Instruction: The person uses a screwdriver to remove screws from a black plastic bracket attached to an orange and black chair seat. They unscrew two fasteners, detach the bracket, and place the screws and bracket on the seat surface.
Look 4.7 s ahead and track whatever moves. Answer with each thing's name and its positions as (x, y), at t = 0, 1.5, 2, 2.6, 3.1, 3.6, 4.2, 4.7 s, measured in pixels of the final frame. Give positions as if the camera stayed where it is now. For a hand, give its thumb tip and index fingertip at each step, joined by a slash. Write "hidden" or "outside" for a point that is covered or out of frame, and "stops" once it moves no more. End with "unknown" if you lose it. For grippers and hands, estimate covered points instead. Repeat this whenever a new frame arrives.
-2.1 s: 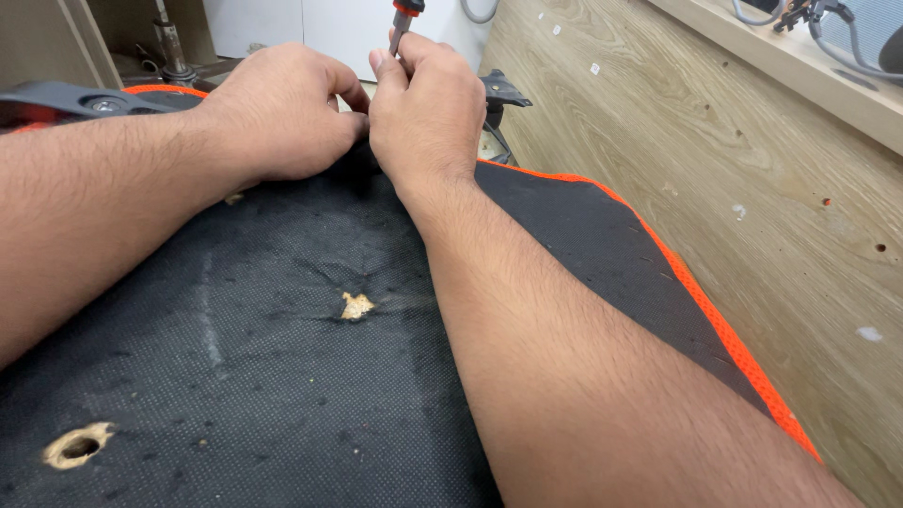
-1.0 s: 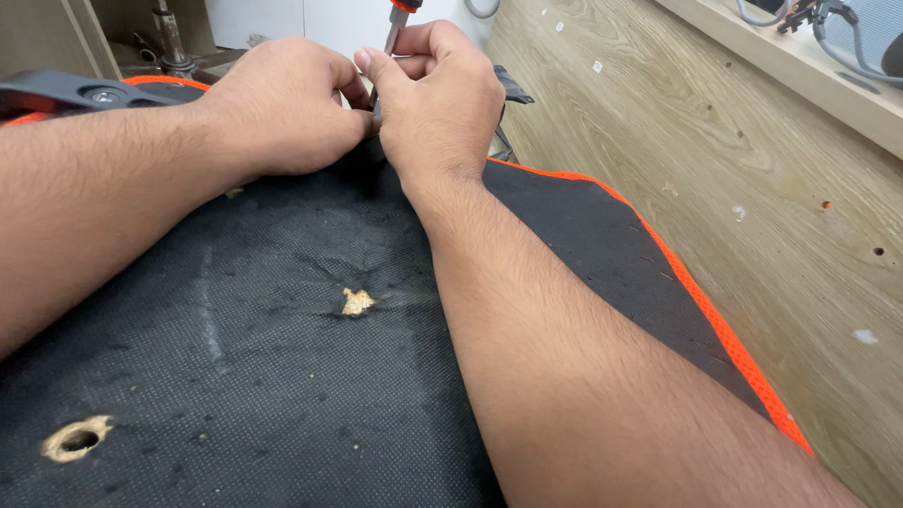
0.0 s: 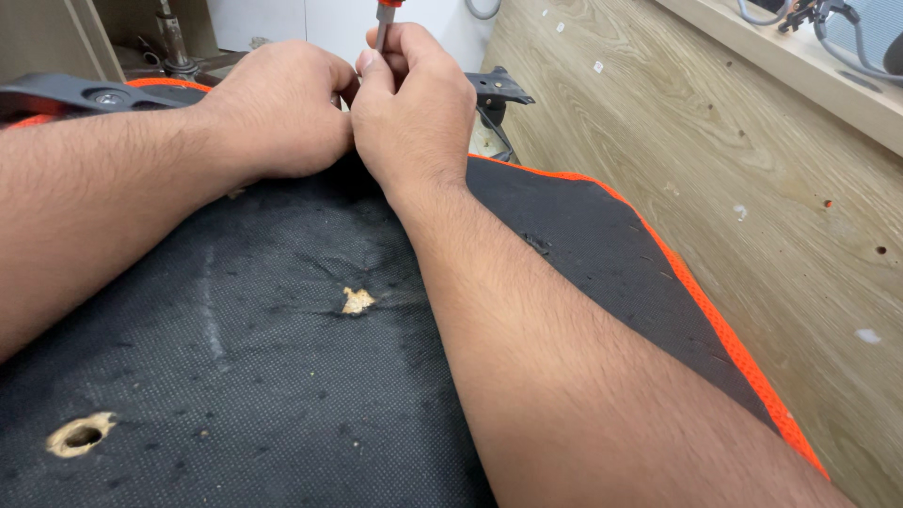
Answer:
red and black screwdriver: (385, 14) (393, 20) (401, 22) (389, 16) (419, 38) hidden hidden (385, 40)
left hand: (353, 120)/(351, 108) (351, 122)/(347, 120) (344, 121)/(351, 119) (355, 127)/(341, 113) (354, 121)/(359, 106) (360, 121)/(358, 101) (370, 111)/(355, 109) (327, 66)/(323, 51)
right hand: (369, 55)/(375, 39) (369, 71)/(374, 59) (370, 80)/(375, 75) (360, 65)/(395, 40) (399, 59)/(404, 35) (387, 37)/(390, 70) (420, 21)/(397, 50) (375, 56)/(385, 73)

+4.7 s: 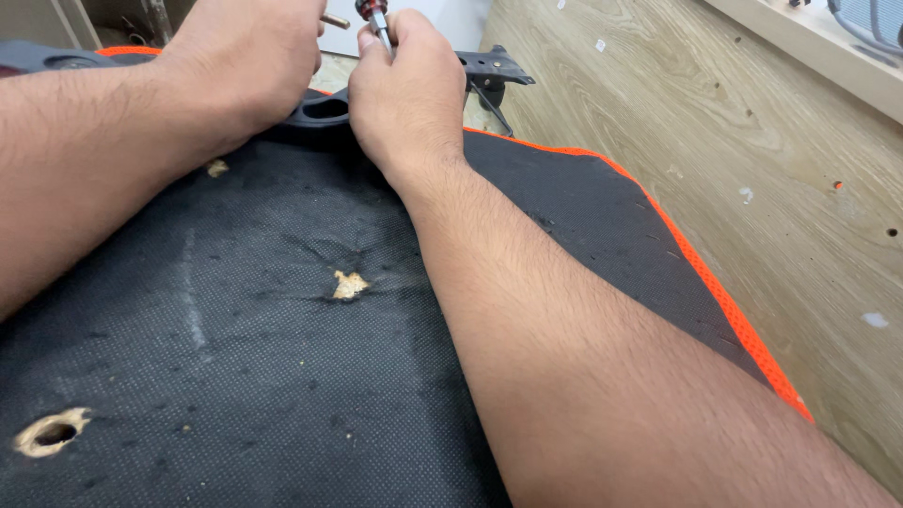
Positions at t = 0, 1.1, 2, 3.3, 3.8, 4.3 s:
red and black screwdriver: (374, 11) (483, 3) outside outside stops
black plastic bracket: (313, 119) (313, 119) (313, 119) (217, 95) stops
silver screw: (334, 21) (376, 174) hidden hidden hidden hidden
left hand: (314, 40)/(310, 25) (371, 151)/(372, 152) outside/(278, 25) outside outside outside
right hand: (365, 29)/(376, 48) (476, 25)/(442, 54) outside (248, 116)/(297, 118) stops

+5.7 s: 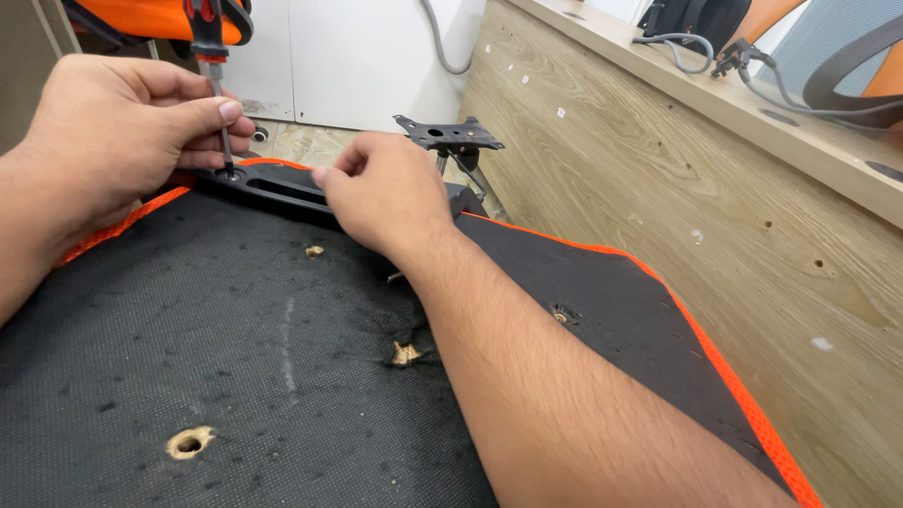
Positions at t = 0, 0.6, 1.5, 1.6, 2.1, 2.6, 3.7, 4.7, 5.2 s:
red and black screwdriver: (212, 56) outside (241, 14) (250, 9) outside (272, 8) (251, 33) (258, 35) (261, 35)
silver screw: (231, 175) (246, 181) (267, 190) (267, 190) hidden hidden hidden hidden (258, 186)
orange and black chair seat: (402, 370) (371, 367) stops
left hand: (224, 99)/(234, 106) (239, 131)/(247, 149) (268, 135)/(273, 143) (269, 136)/(271, 145) (266, 142)/(260, 157) (266, 139)/(262, 148) (260, 138)/(255, 149) (265, 152)/(252, 145) (250, 136)/(263, 139)
right hand: (320, 174)/(342, 185) outside/(227, 18) outside/(229, 36) outside/(241, 33) outside outside/(257, 15) (247, 71)/(249, 92) (229, 58)/(259, 72) (246, 60)/(240, 69)

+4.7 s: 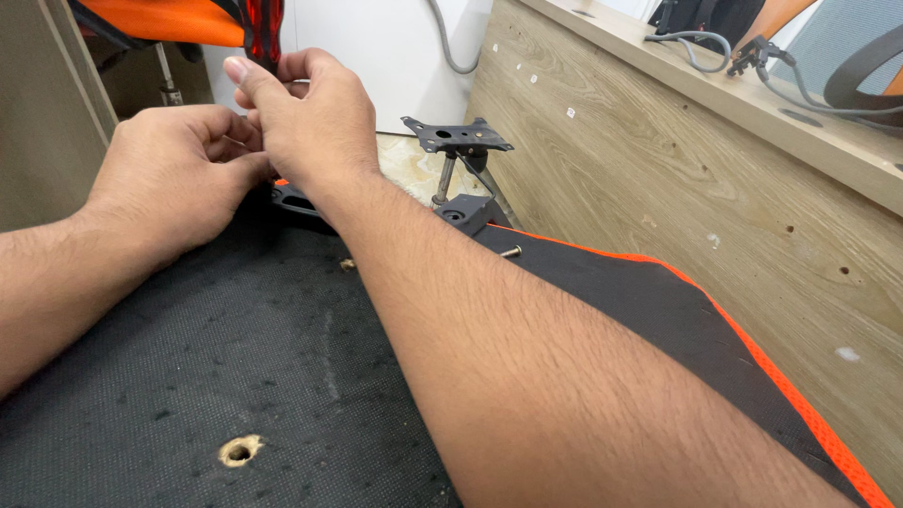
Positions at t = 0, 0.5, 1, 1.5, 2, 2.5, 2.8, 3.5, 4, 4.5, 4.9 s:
red and black screwdriver: (262, 40) (265, 40) (259, 43) (260, 52) (255, 50) (252, 54) (258, 50) (248, 69) (257, 70) (243, 71) (247, 75)
left hand: (269, 158)/(256, 150) (255, 141)/(267, 144) (263, 146)/(267, 151) (259, 146)/(259, 143) (255, 147)/(251, 150) (259, 152)/(251, 143) (260, 145)/(253, 145) (251, 131)/(240, 152) (248, 145)/(249, 152) (238, 150)/(239, 150) (245, 155)/(249, 154)
right hand: (233, 63)/(264, 76) (250, 65)/(244, 74) (233, 72)/(275, 86) (246, 76)/(251, 84) (238, 66)/(267, 70) (228, 73)/(274, 75) (246, 57)/(243, 54) (246, 108)/(258, 108) (250, 116)/(257, 125) (240, 126)/(241, 139) (239, 128)/(243, 137)

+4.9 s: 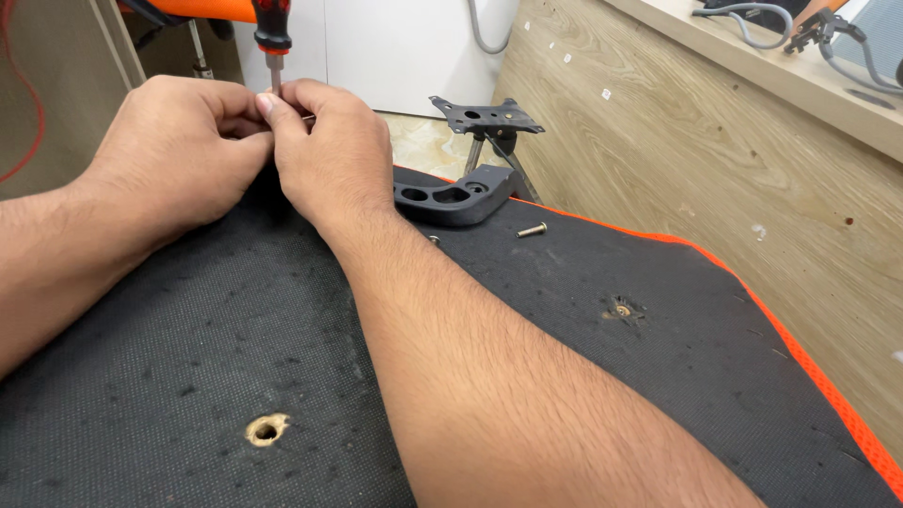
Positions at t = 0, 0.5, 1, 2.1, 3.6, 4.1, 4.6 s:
right hand: (264, 95)/(268, 107) (264, 95)/(265, 104) (268, 88)/(269, 107) (243, 19)/(286, 23) (253, 39)/(285, 37) (241, 41)/(287, 34) (256, 39)/(284, 31)

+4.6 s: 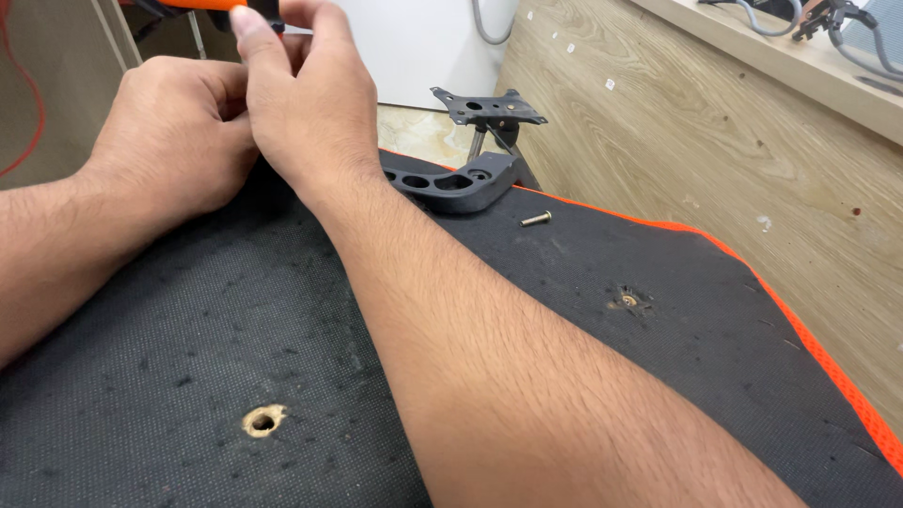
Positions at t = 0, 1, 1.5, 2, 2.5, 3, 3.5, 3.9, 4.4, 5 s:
red and black screwdriver: (265, 14) (264, 21) (271, 23) (263, 27) (267, 25) (276, 31) (272, 23) (276, 25) (270, 24) (278, 28)
left hand: (271, 112)/(271, 107) (265, 88)/(267, 108) (265, 85)/(260, 111) (264, 81)/(264, 96) (265, 76)/(268, 101) (270, 83)/(280, 101) (273, 78)/(275, 110) (278, 75)/(268, 103) (269, 75)/(265, 102) (266, 75)/(259, 108)
right hand: (249, 28)/(277, 21) (243, 19)/(245, 12) (247, 23)/(249, 20) (242, 31)/(268, 22) (249, 34)/(263, 22) (250, 25)/(252, 24) (262, 35)/(279, 10) (253, 43)/(275, 24) (260, 51)/(291, 45) (250, 52)/(279, 44)

